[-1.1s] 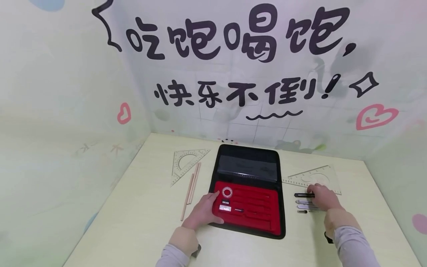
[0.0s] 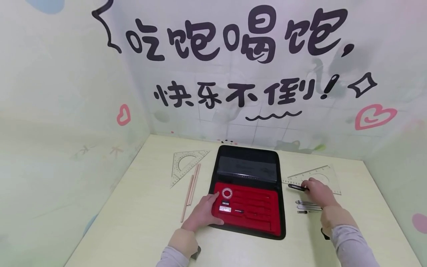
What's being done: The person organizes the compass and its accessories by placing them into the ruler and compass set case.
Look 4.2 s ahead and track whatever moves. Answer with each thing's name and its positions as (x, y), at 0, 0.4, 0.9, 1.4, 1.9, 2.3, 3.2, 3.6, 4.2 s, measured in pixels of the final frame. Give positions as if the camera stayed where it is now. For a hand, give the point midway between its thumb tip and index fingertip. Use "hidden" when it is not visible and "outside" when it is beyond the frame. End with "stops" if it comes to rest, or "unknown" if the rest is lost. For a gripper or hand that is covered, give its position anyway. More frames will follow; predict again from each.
black and silver pen-shaped tool: (302, 188) (289, 184) (265, 186) (253, 190) stops
right hand: (297, 189) (281, 185) (259, 186) (248, 191) (245, 193) (243, 194) (251, 194) stops

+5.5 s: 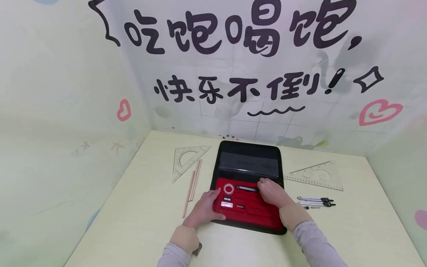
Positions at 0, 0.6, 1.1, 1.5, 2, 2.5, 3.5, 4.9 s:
silver compass with black head: (316, 199) (316, 199) (316, 199) (316, 199) (316, 199) (314, 199) (313, 196) (286, 189)
right hand: (253, 189) (255, 190) (262, 187) (290, 185) (309, 194) (307, 197) (306, 196) (279, 188)

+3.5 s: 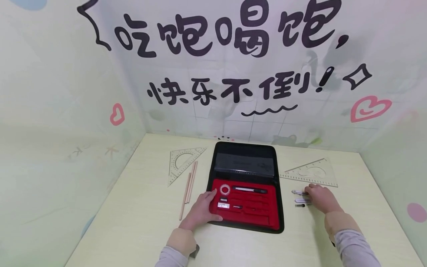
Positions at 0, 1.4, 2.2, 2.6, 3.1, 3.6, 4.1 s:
silver compass with black head: (306, 194) (278, 187) (255, 194) (251, 195) (248, 195) stops
right hand: (301, 194) (274, 186) (250, 194) (245, 195) stops

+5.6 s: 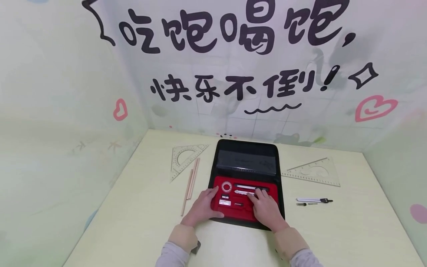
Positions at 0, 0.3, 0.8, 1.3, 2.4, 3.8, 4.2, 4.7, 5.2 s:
silver compass with black head: (314, 200) (314, 200) (314, 200) (314, 200) (314, 199) (285, 193) (271, 194) (260, 196) (255, 197)
right hand: (244, 199) (245, 200) (285, 187) (310, 196) (311, 200) (285, 194) (270, 194) (259, 196) (253, 198)

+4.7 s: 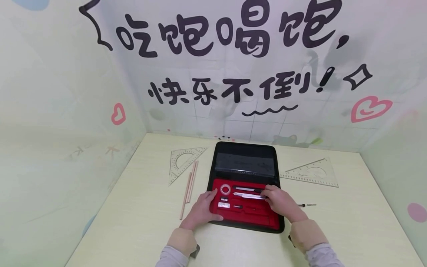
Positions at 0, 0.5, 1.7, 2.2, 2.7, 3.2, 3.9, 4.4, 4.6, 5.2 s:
silver compass with black head: (258, 197) (253, 199) (250, 201) stops
small black and silver compass attachment: (302, 205) (302, 205) (302, 205) (302, 205) (302, 205) (302, 205) (302, 205) (299, 205) (300, 205) (279, 202)
right hand: (258, 198) (252, 200) (247, 203) (249, 203) (251, 204) (252, 206) (291, 201) (294, 206) (294, 206) (273, 204)

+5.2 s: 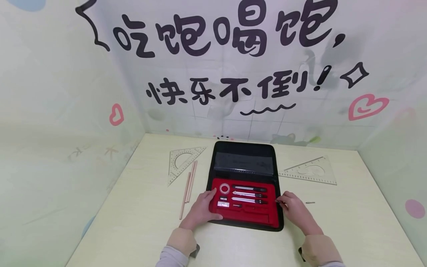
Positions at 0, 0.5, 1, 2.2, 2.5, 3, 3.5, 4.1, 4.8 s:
small black and silver compass attachment: (278, 201) (259, 203) (250, 205) stops
right hand: (272, 202) (253, 204) (244, 207) (243, 207) (244, 207) (245, 207) (245, 207) (244, 205) (242, 204)

